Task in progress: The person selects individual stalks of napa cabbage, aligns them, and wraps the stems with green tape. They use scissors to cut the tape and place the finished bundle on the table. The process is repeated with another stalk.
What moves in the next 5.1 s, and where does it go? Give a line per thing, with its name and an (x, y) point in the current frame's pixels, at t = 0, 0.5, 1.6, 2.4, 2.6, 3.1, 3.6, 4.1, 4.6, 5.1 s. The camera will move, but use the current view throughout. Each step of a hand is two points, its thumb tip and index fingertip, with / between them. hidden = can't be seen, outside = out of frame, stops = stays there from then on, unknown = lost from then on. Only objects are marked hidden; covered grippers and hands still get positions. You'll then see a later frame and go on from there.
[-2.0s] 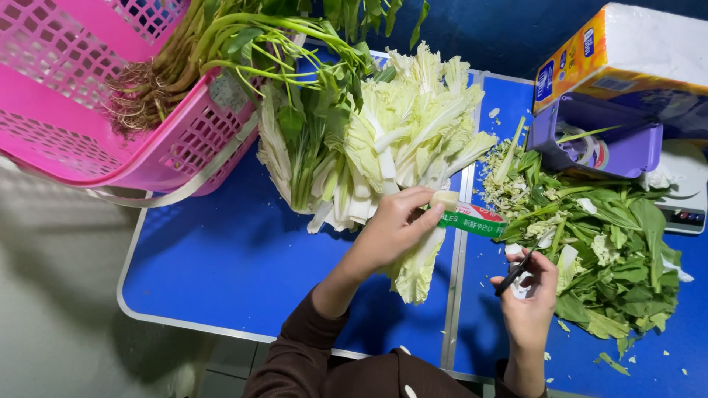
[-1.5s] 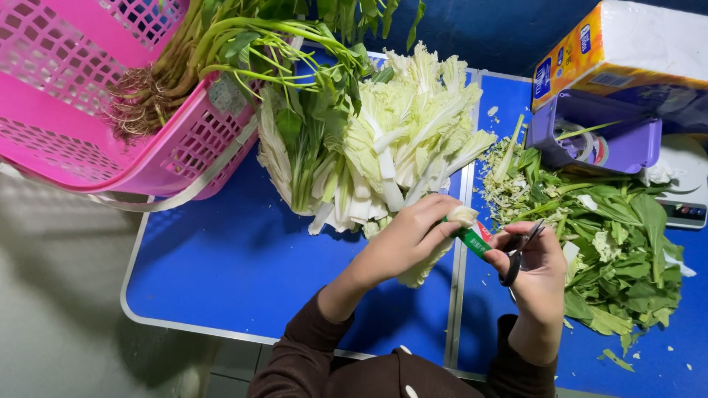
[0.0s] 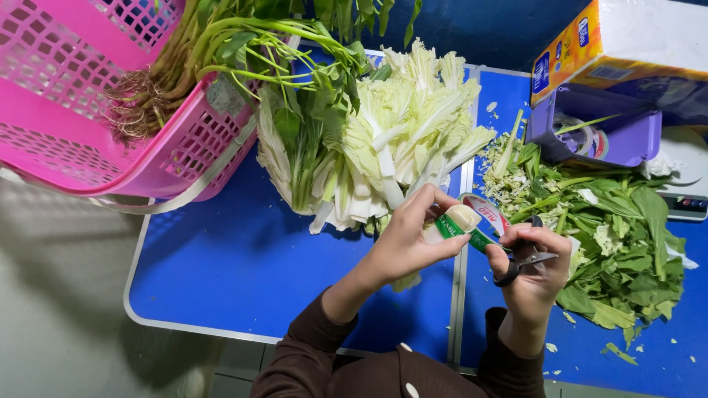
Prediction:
black-handled scissors: (520, 261) (522, 254) (452, 271) (453, 262) (452, 260) (473, 247) (494, 251) (483, 231) (479, 262) (479, 262)
roll of green printed tape: (483, 220) (484, 222) (489, 219) (459, 184) (461, 173) (435, 154) (435, 159) (439, 164) (432, 166) (446, 172)
small napa cabbage bundle with green tape band: (431, 245) (442, 232) (423, 247) (422, 249) (426, 240) (423, 228) (418, 222) (419, 222) (417, 228) (439, 225)
left hand: (466, 238)/(456, 204) (465, 223)/(463, 194) (456, 211)/(452, 194) (456, 214)/(451, 197) (456, 211)/(449, 191) (444, 202)/(432, 177) (443, 210)/(434, 183) (447, 213)/(433, 183) (445, 219)/(434, 186) (461, 228)/(451, 195)
right hand: (488, 243)/(528, 232) (492, 234)/(532, 223) (447, 288)/(446, 254) (445, 278)/(450, 246) (441, 268)/(456, 240) (464, 246)/(484, 226) (479, 270)/(491, 233) (464, 239)/(492, 214) (485, 277)/(492, 245) (417, 260)/(452, 230)

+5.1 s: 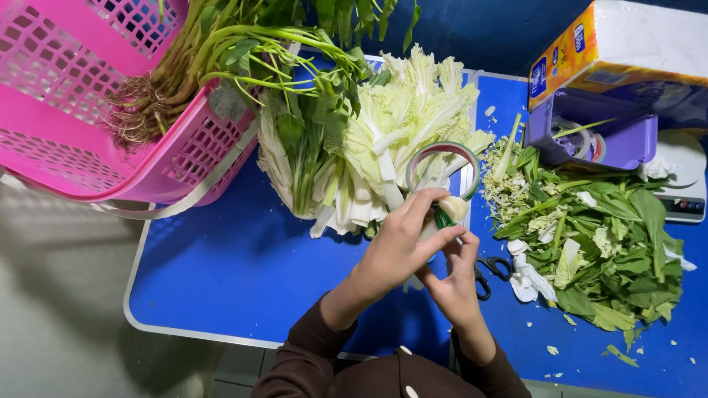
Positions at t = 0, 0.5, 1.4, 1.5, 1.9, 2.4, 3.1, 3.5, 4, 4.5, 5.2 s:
roll of green printed tape: (442, 174) (440, 190) (372, 165) (370, 161) (371, 161) (379, 169) (414, 209) (430, 214) (434, 219) (453, 224) (481, 247)
small napa cabbage bundle with green tape band: (436, 227) (463, 235) (493, 110) (497, 134) (540, 42) (494, 93) stops
left hand: (458, 230)/(448, 197) (450, 254)/(457, 222) (376, 208)/(382, 199) (375, 207)/(380, 196) (375, 208)/(380, 201) (382, 211)/(386, 207) (409, 225)/(414, 223) (414, 226)/(418, 228) (440, 252)/(438, 226) (423, 235)/(450, 219) (397, 208)/(394, 179)
right hand: (415, 262)/(450, 232) (452, 239)/(469, 205) (525, 135)/(505, 122) (538, 148)/(515, 139) (575, 74)/(574, 52) (475, 160)/(475, 138) (430, 232)/(429, 217) (443, 239)/(435, 237) (459, 234)/(453, 246) (478, 248)/(473, 265) (454, 250)/(444, 255)

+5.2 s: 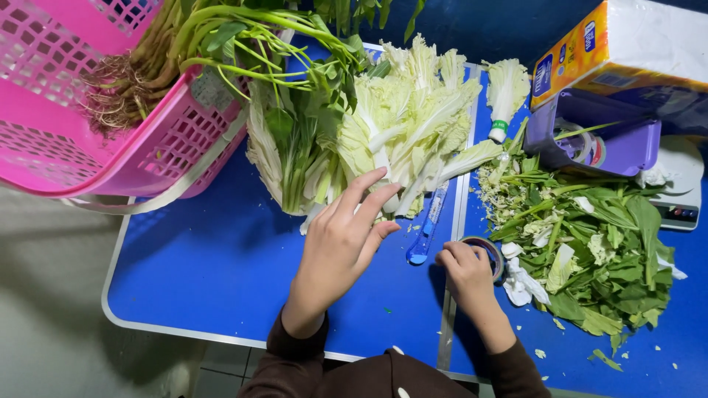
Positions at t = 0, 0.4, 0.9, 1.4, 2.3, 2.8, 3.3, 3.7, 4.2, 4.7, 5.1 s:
roll of green printed tape: (480, 259) hidden hidden hidden (448, 272) stops
bunch of loose napa cabbage leaves: hidden (429, 118) (429, 118) (427, 113) (412, 138) (404, 152) (404, 273) (376, 246) (380, 251) (424, 255) (448, 262)
left hand: (398, 221)/(396, 192) (368, 208)/(367, 180) (363, 215)/(361, 187) (362, 218)/(360, 189) (366, 223)/(362, 193) (375, 240)/(378, 210) (407, 281)/(427, 265) (371, 248)/(387, 231) (392, 251)/(388, 243) (421, 261)/(414, 244) (420, 264)/(438, 246)
right hand: (451, 256)/(441, 262) (434, 238)/(432, 235) (391, 148)/(372, 135) (423, 137)/(415, 127) (386, 179)/(375, 163) (458, 169)/(433, 165) (460, 300)/(469, 267) (416, 161)/(400, 156) (495, 190)/(493, 188) (444, 270)/(438, 262) (458, 273)/(453, 270)

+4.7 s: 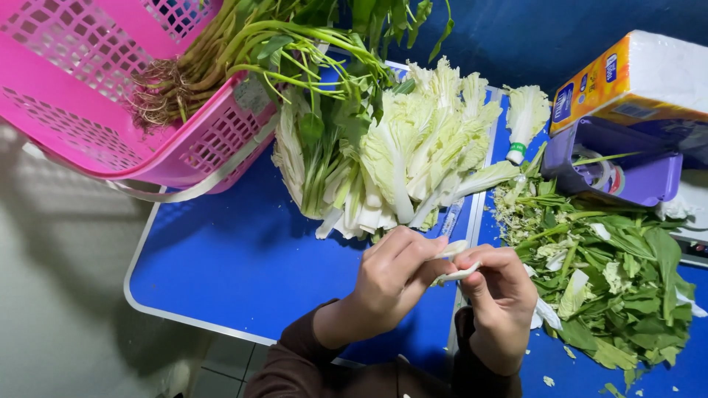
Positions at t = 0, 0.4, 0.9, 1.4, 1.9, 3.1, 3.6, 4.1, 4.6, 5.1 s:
bunch of loose napa cabbage leaves: (451, 258) (474, 266) (471, 262) (474, 258) (426, 252) (389, 245) (400, 250) (404, 251) (411, 242) (417, 242)
left hand: (449, 262)/(444, 245) (448, 265)/(467, 248) (452, 267)/(466, 244) (451, 271)/(471, 251) (436, 251)/(433, 239) (395, 240)/(390, 237) (407, 243)/(403, 238) (408, 245)/(404, 237) (417, 243)/(413, 230) (431, 249)/(419, 235)
right hand: (471, 273)/(464, 266) (485, 277)/(480, 274) (488, 276)/(503, 256) (489, 273)/(510, 259) (462, 256)/(465, 247) (461, 183)/(466, 182) (471, 197)/(474, 194) (476, 194)/(481, 184) (525, 195)/(536, 181) (475, 278)/(444, 258)

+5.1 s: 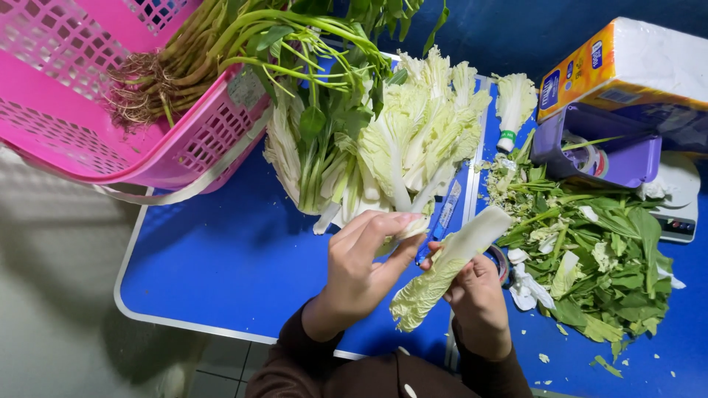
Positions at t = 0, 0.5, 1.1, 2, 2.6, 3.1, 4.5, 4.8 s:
bunch of loose napa cabbage leaves: (408, 230) (427, 233) (449, 247) (463, 235) (464, 244) (472, 251) (467, 246) (454, 233)
left hand: (424, 237)/(411, 223) (437, 242)/(421, 229) (450, 250)/(446, 229) (451, 253)/(465, 233) (477, 261)/(474, 247) (475, 256)/(475, 248) (456, 246)/(470, 226) (457, 235)/(458, 223)
right hand: (467, 263)/(434, 245) (441, 263)/(458, 247) (446, 258)/(475, 248) (461, 250)/(477, 234) (461, 252)/(479, 240) (461, 270)/(482, 247) (467, 251)/(469, 238) (479, 242)/(492, 224)

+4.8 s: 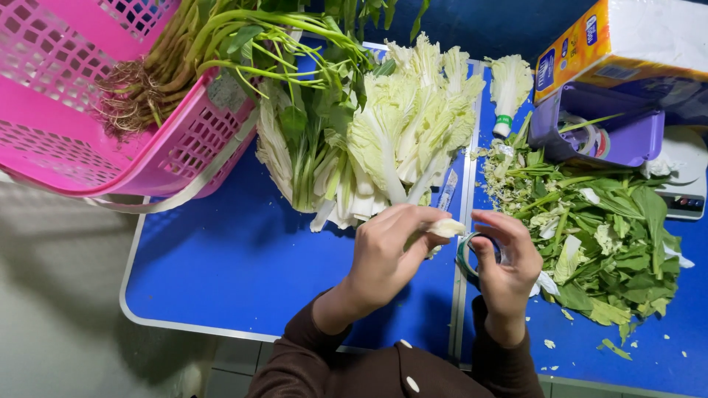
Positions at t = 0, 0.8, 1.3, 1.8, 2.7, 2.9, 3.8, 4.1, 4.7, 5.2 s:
roll of green printed tape: (479, 255) (498, 223) (581, 208) (571, 217) (588, 220) (580, 214) (473, 222) (454, 219) (465, 205) (485, 201)
bunch of loose napa cabbage leaves: (442, 230) (397, 220) (470, 218) (490, 239) (503, 239) (499, 237) (452, 243) (444, 234) (455, 228) (450, 212)
left hand: (445, 232)/(445, 220) (411, 221)/(401, 206) (471, 230)/(473, 203) (488, 260)/(498, 223) (494, 263)/(510, 221) (487, 250)/(512, 213) (431, 245)/(480, 202) (419, 236)/(470, 196) (432, 233)/(476, 191) (445, 222)/(456, 196)
right hand: (472, 237)/(485, 217) (494, 246)/(502, 234) (519, 241)/(584, 247) (508, 244)/(569, 259) (529, 240)/(581, 265) (523, 237)/(576, 255) (480, 257)/(488, 216) (483, 260)/(480, 222) (508, 222)/(507, 223) (522, 217)/(526, 220)

